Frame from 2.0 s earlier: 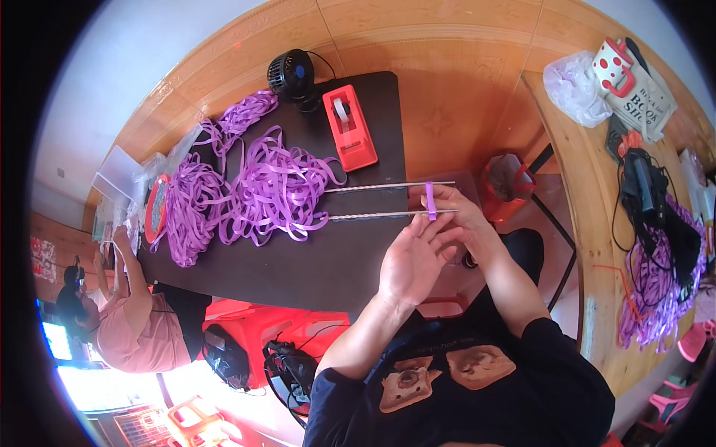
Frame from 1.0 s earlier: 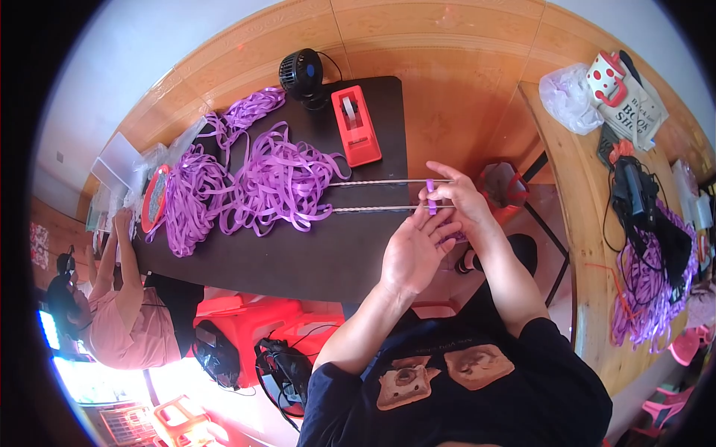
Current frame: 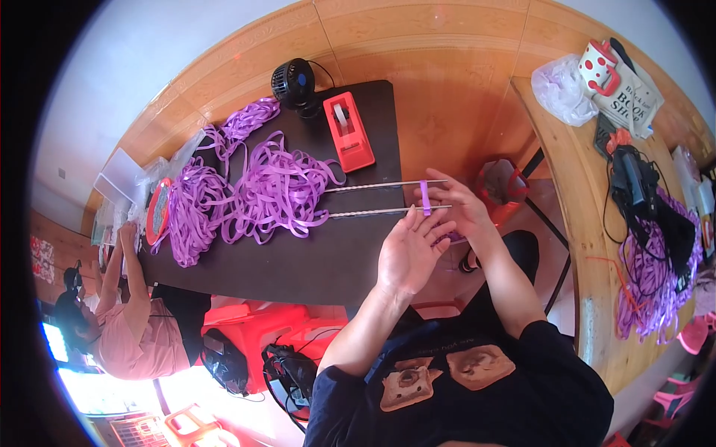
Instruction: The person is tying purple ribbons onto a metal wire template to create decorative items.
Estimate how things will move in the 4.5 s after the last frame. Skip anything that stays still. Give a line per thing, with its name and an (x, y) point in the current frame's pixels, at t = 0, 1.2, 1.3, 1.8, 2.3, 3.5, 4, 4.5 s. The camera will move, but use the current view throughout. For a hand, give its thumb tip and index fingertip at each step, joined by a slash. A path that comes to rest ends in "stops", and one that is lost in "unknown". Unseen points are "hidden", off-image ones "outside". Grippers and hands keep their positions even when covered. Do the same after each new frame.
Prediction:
purple ribbon loop: hidden (352, 236) (359, 242) (376, 213) (398, 218) (491, 254) (477, 254) (474, 270)
left hand: (409, 209)/(435, 205) (389, 263)/(393, 254) (419, 273)/(424, 263) (266, 208)/(270, 197) (190, 190)/(191, 185) (478, 260)/(489, 254) (473, 263)/(482, 261) (469, 276)/(474, 284)
right hand: (440, 190)/(426, 172) (430, 242)/(421, 223) (418, 269)/(404, 253) (464, 230)/(460, 239) (479, 207)/(473, 220) (499, 240)/(489, 235) (488, 255)/(474, 239) (479, 272)/(476, 266)

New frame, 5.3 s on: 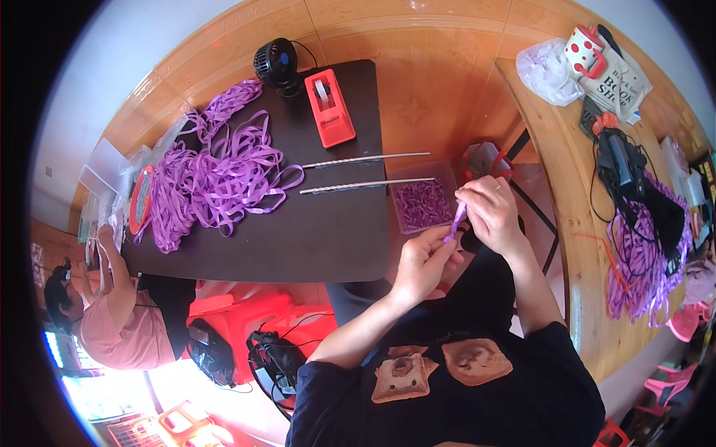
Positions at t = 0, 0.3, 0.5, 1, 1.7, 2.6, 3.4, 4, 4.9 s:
purple ribbon loop: (456, 221) (440, 174) (421, 164) (415, 188) (408, 224) (416, 230) (432, 224) (452, 246) (453, 277)
left hand: (454, 242)/(460, 237) (443, 198)/(451, 196) (423, 189)/(430, 184) (418, 215)/(426, 211) (408, 269)/(419, 263) (420, 259)/(417, 260) (411, 172)/(412, 174) (445, 246)/(449, 248) (448, 267)/(452, 270)
right hand: (469, 203)/(462, 196) (448, 156)/(439, 146) (425, 146)/(417, 136) (402, 193)/(400, 190) (410, 296)/(407, 295) (423, 309)/(419, 307) (448, 264)/(448, 263) (468, 237)/(453, 224) (458, 259)/(456, 258)

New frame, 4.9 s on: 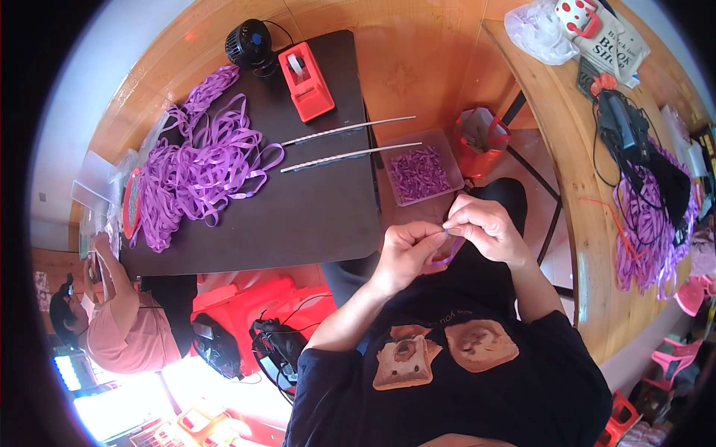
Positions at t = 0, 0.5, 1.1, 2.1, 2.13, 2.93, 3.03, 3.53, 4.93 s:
purple ribbon loop: (450, 248) (445, 218) (451, 204) (395, 136) (396, 140) (398, 190) (400, 190) (401, 201) (404, 185)
left hand: (444, 237)/(449, 240) (436, 226)/(440, 222) (427, 212)/(435, 213) (395, 151)/(399, 143) (395, 154)/(399, 146) (414, 261)/(420, 254) (410, 258)/(416, 251) (408, 247)/(404, 238) (408, 234)/(409, 235)
right hand: (454, 228)/(452, 227) (461, 208)/(456, 202) (466, 191)/(455, 185) (381, 124)/(377, 117) (381, 130)/(377, 124) (399, 234)/(392, 240) (403, 245)/(397, 251) (403, 279)/(397, 282) (426, 227)/(426, 222)

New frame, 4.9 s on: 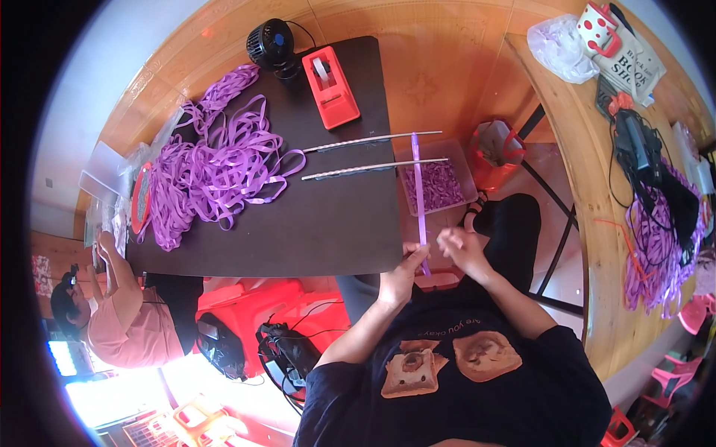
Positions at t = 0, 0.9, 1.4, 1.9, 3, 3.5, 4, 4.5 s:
purple ribbon loop: (421, 201) (421, 214) (421, 160) (410, 131) (415, 178) (417, 184) stops
left hand: (423, 249)/(424, 251) (422, 261)/(420, 257) (420, 246)/(433, 247) (432, 202)/(436, 193) (421, 219)/(430, 215) (420, 238)/(430, 233) (414, 249)/(424, 233) (426, 229)/(430, 221)
right hand: (440, 243)/(440, 238) (427, 224)/(424, 217) (412, 131)/(416, 130) (400, 103)/(405, 106) (445, 208)/(442, 205) (424, 231)/(424, 228) (426, 245)/(419, 245) (431, 253)/(424, 242)

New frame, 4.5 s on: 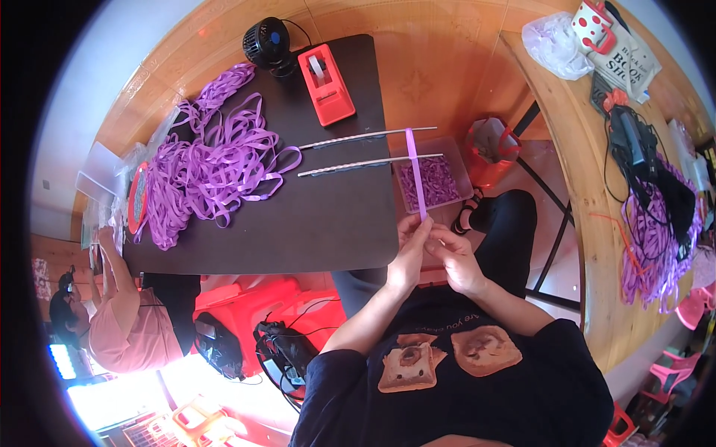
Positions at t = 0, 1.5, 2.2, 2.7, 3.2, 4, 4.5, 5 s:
purple ribbon loop: (417, 177) (418, 150) (415, 149) (407, 150) (406, 147) stops
left hand: (425, 223)/(429, 215) (435, 231)/(432, 212) (416, 147)/(405, 132) (408, 152)/(412, 146) (422, 165)/(418, 154) (379, 150)/(415, 152) (372, 156)/(403, 157) (372, 156)/(396, 149)
right hand: (430, 247)/(423, 236) (420, 146)/(410, 139) (413, 134)/(409, 139) (420, 171)/(412, 159) (412, 170)/(405, 171) (469, 146)/(460, 150) (431, 137)/(408, 139) (424, 173)/(422, 160)

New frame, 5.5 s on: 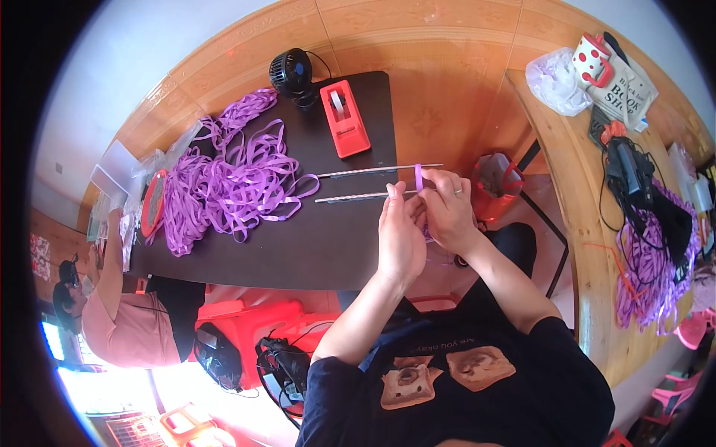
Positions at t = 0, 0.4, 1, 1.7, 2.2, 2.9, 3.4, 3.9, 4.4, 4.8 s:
left hand: (388, 189)/(406, 183) (392, 185)/(407, 180) (385, 184)/(408, 179) (389, 184)/(409, 179) (396, 185)/(409, 179) (401, 187)/(412, 179) (390, 188)/(410, 183) (390, 190)/(416, 188) (389, 190)/(418, 192) (384, 188)/(402, 182)
right hand: (425, 206)/(426, 195) (421, 210)/(422, 200) (432, 210)/(434, 199) (426, 204)/(426, 201) (425, 202)/(424, 204) (422, 201)/(423, 206) (442, 199)/(443, 200) (419, 172)/(427, 147) (422, 125)/(421, 119) (347, 118)/(354, 124)

